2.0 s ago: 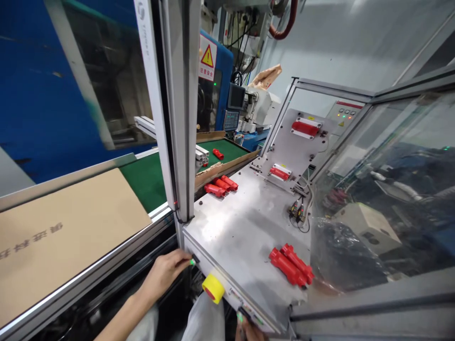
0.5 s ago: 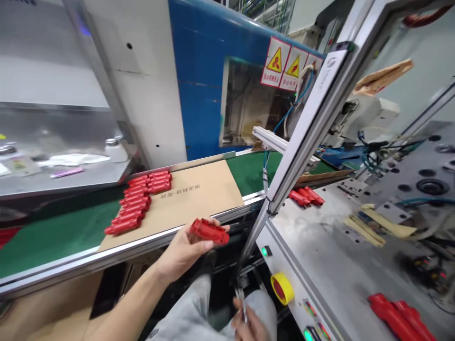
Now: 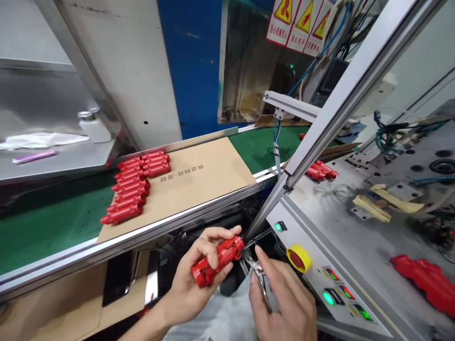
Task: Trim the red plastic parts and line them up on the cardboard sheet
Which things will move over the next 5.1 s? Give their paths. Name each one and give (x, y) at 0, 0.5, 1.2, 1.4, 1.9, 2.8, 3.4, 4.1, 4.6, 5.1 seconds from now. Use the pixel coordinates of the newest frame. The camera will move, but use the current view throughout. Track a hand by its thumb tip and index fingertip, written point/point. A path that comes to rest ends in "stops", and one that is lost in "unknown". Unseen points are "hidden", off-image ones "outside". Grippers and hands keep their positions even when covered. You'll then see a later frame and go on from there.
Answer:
red plastic part: (218, 260) (213, 275) (214, 275) (214, 276) (216, 282) (219, 287) (221, 291) (218, 299) (220, 299) (220, 303)
metal cutting pliers: (257, 272) (244, 275) (244, 275) (243, 276) (251, 280) (248, 280) (261, 266) (262, 276) (254, 293) (251, 292)
left hand: (225, 264)/(215, 269) (222, 273)/(212, 286) (224, 275)/(213, 284) (224, 275)/(212, 282) (225, 281)/(214, 292) (230, 280)/(221, 303) (225, 295)/(221, 300) (223, 302)/(220, 308) (228, 293)/(223, 308) (228, 289)/(224, 319)
right hand: (260, 274)/(256, 249) (249, 276)/(243, 251) (247, 273)/(244, 254) (247, 273)/(243, 255) (253, 279)/(250, 255) (249, 280)/(245, 259) (245, 275)/(242, 263) (240, 284)/(237, 272) (260, 297)/(256, 268) (255, 291)/(250, 268)

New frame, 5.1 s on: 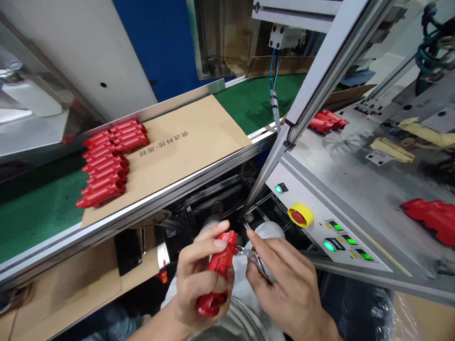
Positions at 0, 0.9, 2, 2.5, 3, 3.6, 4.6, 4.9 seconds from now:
red plastic part: (218, 271) (218, 266) (221, 266) (220, 264) (218, 258) (220, 255) (221, 268) (222, 261)
metal cutting pliers: (252, 256) (250, 252) (252, 252) (250, 251) (259, 247) (264, 241) (247, 258) (247, 254)
left hand: (226, 256)/(223, 286) (223, 254)/(226, 278) (228, 254)/(227, 280) (232, 251)/(223, 278) (226, 252)/(219, 265) (235, 251)/(226, 251) (230, 257)/(225, 266) (230, 254)/(222, 266)
right hand: (257, 253)/(249, 232) (247, 252)/(240, 232) (249, 253)/(247, 230) (246, 252)/(240, 230) (258, 248)/(252, 223) (258, 244)/(252, 224) (228, 262)/(228, 274) (231, 254)/(224, 259)

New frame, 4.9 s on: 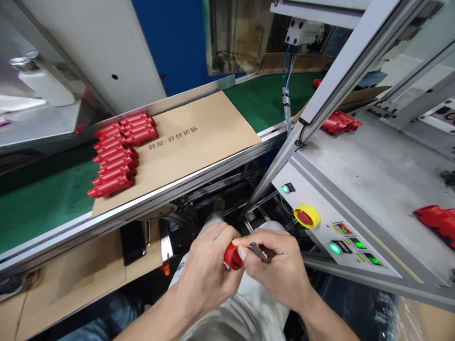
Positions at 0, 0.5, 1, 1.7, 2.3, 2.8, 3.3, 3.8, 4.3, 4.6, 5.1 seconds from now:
red plastic part: (232, 257) (238, 253) (240, 259) (238, 256) (241, 259) (243, 259) stops
metal cutting pliers: (257, 251) (262, 247) (260, 253) (275, 243) (262, 248) (261, 248) (259, 248) (260, 246) (262, 250) stops
left hand: (239, 250)/(231, 261) (239, 255)/(242, 256) (240, 261)/(243, 261) (236, 262)/(243, 261) (242, 263)/(253, 252) (247, 261)/(256, 244) (246, 262)/(256, 242) (250, 265)/(255, 257) (248, 266)/(259, 246) (249, 268)/(259, 252) (250, 265)/(260, 247)
right hand: (241, 250)/(234, 255) (265, 245)/(254, 221) (263, 246)/(251, 228) (274, 243)/(265, 222) (269, 247)/(262, 223) (269, 248)/(267, 223) (268, 246)/(266, 224) (274, 247)/(268, 224) stops

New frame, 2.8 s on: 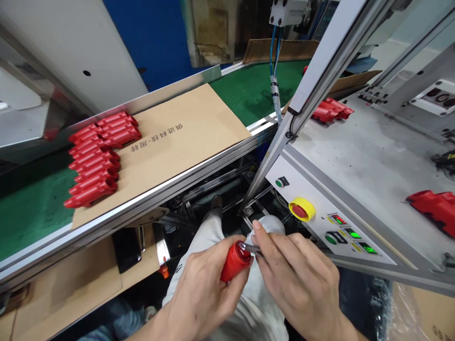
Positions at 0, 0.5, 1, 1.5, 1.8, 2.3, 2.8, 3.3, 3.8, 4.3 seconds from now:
metal cutting pliers: (253, 249) (251, 249) (253, 247) (254, 251) (255, 251) (256, 250) (255, 248) (265, 241) (263, 255) (260, 255)
left hand: (240, 263)/(248, 245) (239, 264)/(248, 243) (243, 267)/(248, 258) (242, 268)/(252, 246) (243, 270)/(252, 253) (244, 266)/(253, 247) (242, 269)/(249, 265) (241, 264)/(248, 243) stops
right hand: (262, 248)/(258, 223) (260, 246)/(257, 224) (267, 246)/(259, 223) (264, 247)/(260, 225) (266, 247)/(262, 224) (266, 248)/(261, 224) (263, 246)/(256, 227) (258, 243)/(255, 224) (260, 250)/(248, 231) (254, 254)/(243, 236)

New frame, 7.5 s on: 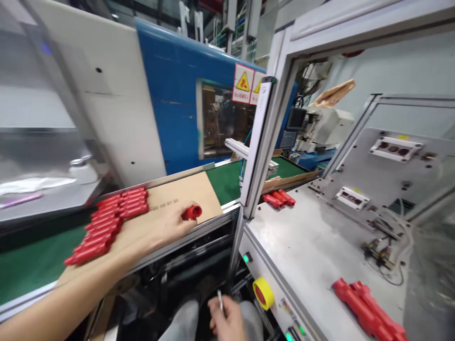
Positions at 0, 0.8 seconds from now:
metal cutting pliers: (221, 303) (198, 331)
red plastic part: (191, 213) (180, 317)
left hand: (196, 219)/(200, 215) (175, 318)/(177, 321)
right hand: (212, 291)/(210, 301) (179, 320)/(176, 304)

